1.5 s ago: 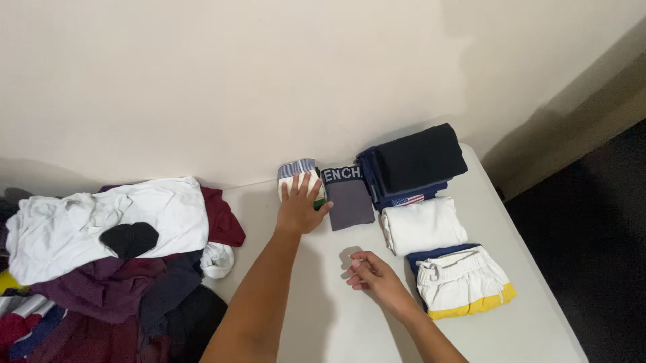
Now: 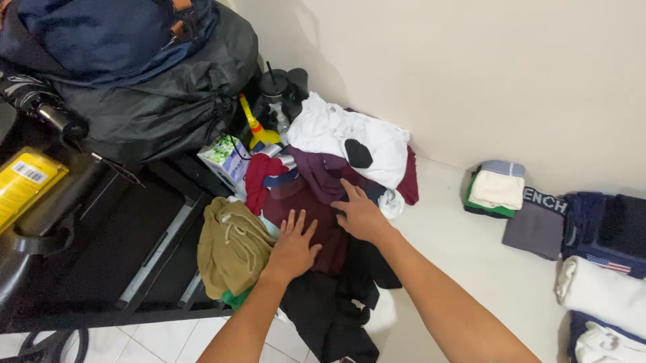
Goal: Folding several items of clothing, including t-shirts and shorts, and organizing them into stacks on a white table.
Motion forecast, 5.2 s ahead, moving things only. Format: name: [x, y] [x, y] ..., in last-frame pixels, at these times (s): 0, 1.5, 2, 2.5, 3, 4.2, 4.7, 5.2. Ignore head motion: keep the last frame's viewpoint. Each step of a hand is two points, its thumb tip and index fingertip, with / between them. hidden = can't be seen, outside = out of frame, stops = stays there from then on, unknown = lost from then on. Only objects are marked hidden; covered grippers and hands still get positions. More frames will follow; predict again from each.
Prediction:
purple polo shirt: [323, 173] [304, 179] [265, 142] [330, 137] [467, 209] [485, 252] [496, 267] [487, 263]
left hand: [319, 246]/[315, 221] [287, 159]/[282, 150] [205, 112]/[216, 87] [285, 105]/[297, 83] [379, 148]/[400, 146] [455, 222]/[459, 216] [430, 249]/[433, 239] [445, 229]/[448, 221]
right hand: [339, 219]/[332, 206] [335, 182]/[346, 157] [331, 178]/[324, 171] [390, 137]/[365, 132] [602, 192]/[573, 176] [521, 318]/[537, 276] [563, 297]/[564, 285] [530, 313]/[564, 274]

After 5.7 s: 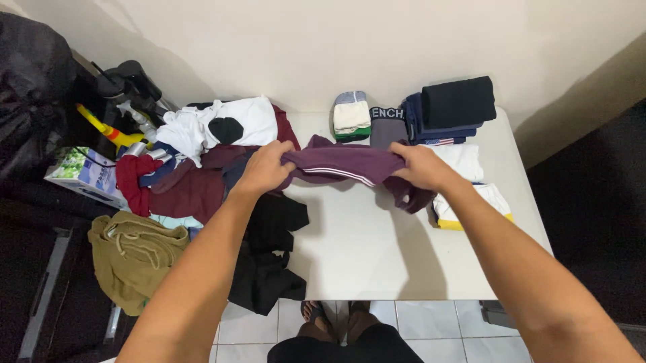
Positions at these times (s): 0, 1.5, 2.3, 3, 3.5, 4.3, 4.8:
purple polo shirt: [348, 166] [342, 175] [351, 184] [348, 199] [350, 199] [341, 190] [334, 172]
left hand: [294, 166]/[293, 152] [336, 133]/[364, 120] [285, 153]/[285, 147] [291, 161]/[288, 156] [296, 212]/[284, 215] [278, 167]/[281, 173] [260, 159]/[262, 143]
right hand: [391, 172]/[391, 157] [345, 176]/[333, 158] [407, 142]/[400, 147] [406, 153]/[406, 147] [390, 214]/[407, 220] [421, 132]/[417, 122] [435, 130]/[438, 112]

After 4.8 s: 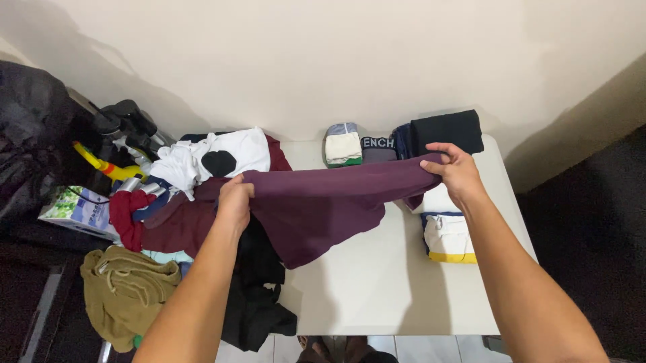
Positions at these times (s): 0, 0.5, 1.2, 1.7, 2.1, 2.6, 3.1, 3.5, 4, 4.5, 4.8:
purple polo shirt: [328, 204] [332, 195] [330, 194] [337, 217] [337, 220] [338, 230] stops
folded white t-shirt: [436, 201] [436, 201] [436, 201] [436, 201] [436, 201] [436, 201] [436, 201] [436, 201] [436, 201] [436, 201] [433, 187]
left hand: [255, 192]/[258, 176] [254, 157]/[258, 157] [267, 208]/[265, 209] [260, 256]/[257, 246] [251, 252]/[246, 243] [263, 270]/[258, 260] [275, 245]/[276, 242] [318, 261]/[312, 236] [324, 252]/[323, 218] stops
right hand: [424, 164]/[426, 147] [434, 141]/[434, 126] [424, 188]/[423, 181] [416, 238]/[421, 232] [418, 247]/[420, 237] [423, 269]/[426, 253] [404, 249]/[403, 231] [375, 243]/[377, 226] [398, 218]/[403, 208] [452, 191]/[479, 182] [451, 193]/[473, 202]

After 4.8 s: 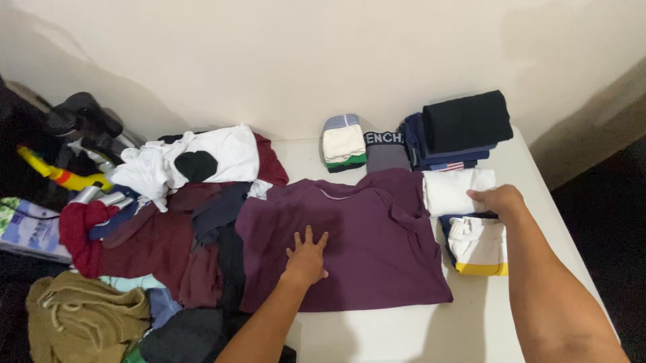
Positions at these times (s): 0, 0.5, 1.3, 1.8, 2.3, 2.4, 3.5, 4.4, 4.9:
left hand: [324, 274]/[325, 231] [323, 276]/[326, 232] [323, 276]/[325, 232] [323, 275]/[326, 232] [323, 273]/[326, 230] [323, 273]/[326, 230] [354, 257]/[345, 234] [346, 281]/[337, 257] [287, 324]/[298, 306]
right hand: [467, 195]/[492, 204] [499, 211]/[538, 208] [436, 232]/[416, 209] [422, 216]/[434, 214] [454, 223]/[455, 219] [455, 213]/[455, 214] [405, 266]/[407, 249] [414, 266]/[418, 260] [408, 323]/[390, 288]

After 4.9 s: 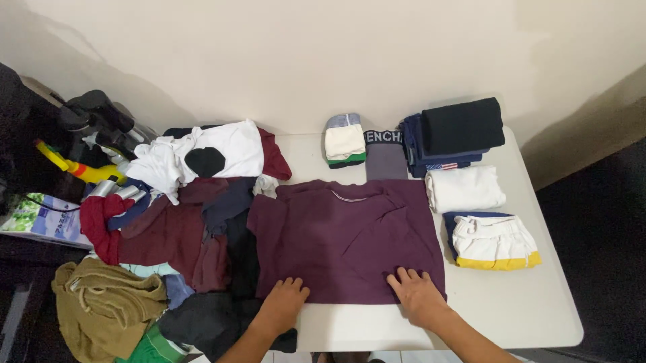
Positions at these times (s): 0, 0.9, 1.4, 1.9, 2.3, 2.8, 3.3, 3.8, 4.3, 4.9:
purple polo shirt: [346, 242] [351, 249] [347, 249] [353, 250] [349, 252] [351, 254] [358, 255] [361, 255] [350, 251] [352, 252]
left hand: [292, 312]/[303, 295] [282, 198]/[282, 186] [275, 194]/[266, 197] [273, 230]/[263, 211] [263, 224]/[246, 226] [248, 236]/[247, 232] [294, 239]/[292, 238] [311, 272]/[306, 265] [318, 288]/[314, 287] [332, 272]/[335, 248]
right hand: [407, 312]/[391, 279] [398, 197]/[391, 190] [379, 202]/[376, 186] [299, 264]/[292, 239] [298, 264]/[291, 239] [294, 270]/[291, 240] [312, 272]/[305, 253] [309, 274]/[304, 258] [358, 256]/[348, 241] [379, 242]/[375, 233]

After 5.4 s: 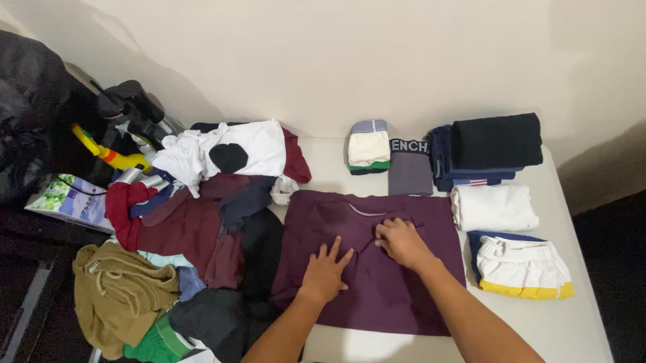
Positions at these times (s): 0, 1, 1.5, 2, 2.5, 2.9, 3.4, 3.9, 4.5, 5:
purple polo shirt: [370, 262] [373, 264] [371, 263] [377, 263] [383, 256] [377, 244] [377, 240] [376, 243] [375, 194] [367, 234]
left hand: [345, 291]/[354, 251] [300, 318]/[309, 299] [290, 323]/[302, 307] [291, 328]/[305, 318] [296, 268]/[303, 260] [296, 215]/[297, 212] [296, 208]/[296, 207] [310, 225]/[308, 205] [288, 207]/[295, 192] [286, 250]/[290, 249]
right hand: [377, 248]/[380, 242] [424, 336]/[412, 313] [446, 327]/[439, 312] [479, 324]/[462, 308] [481, 293]/[477, 287] [462, 228]/[457, 220] [458, 219]/[453, 212] [437, 233]/[432, 209] [466, 215]/[467, 206] [449, 261]/[442, 252]

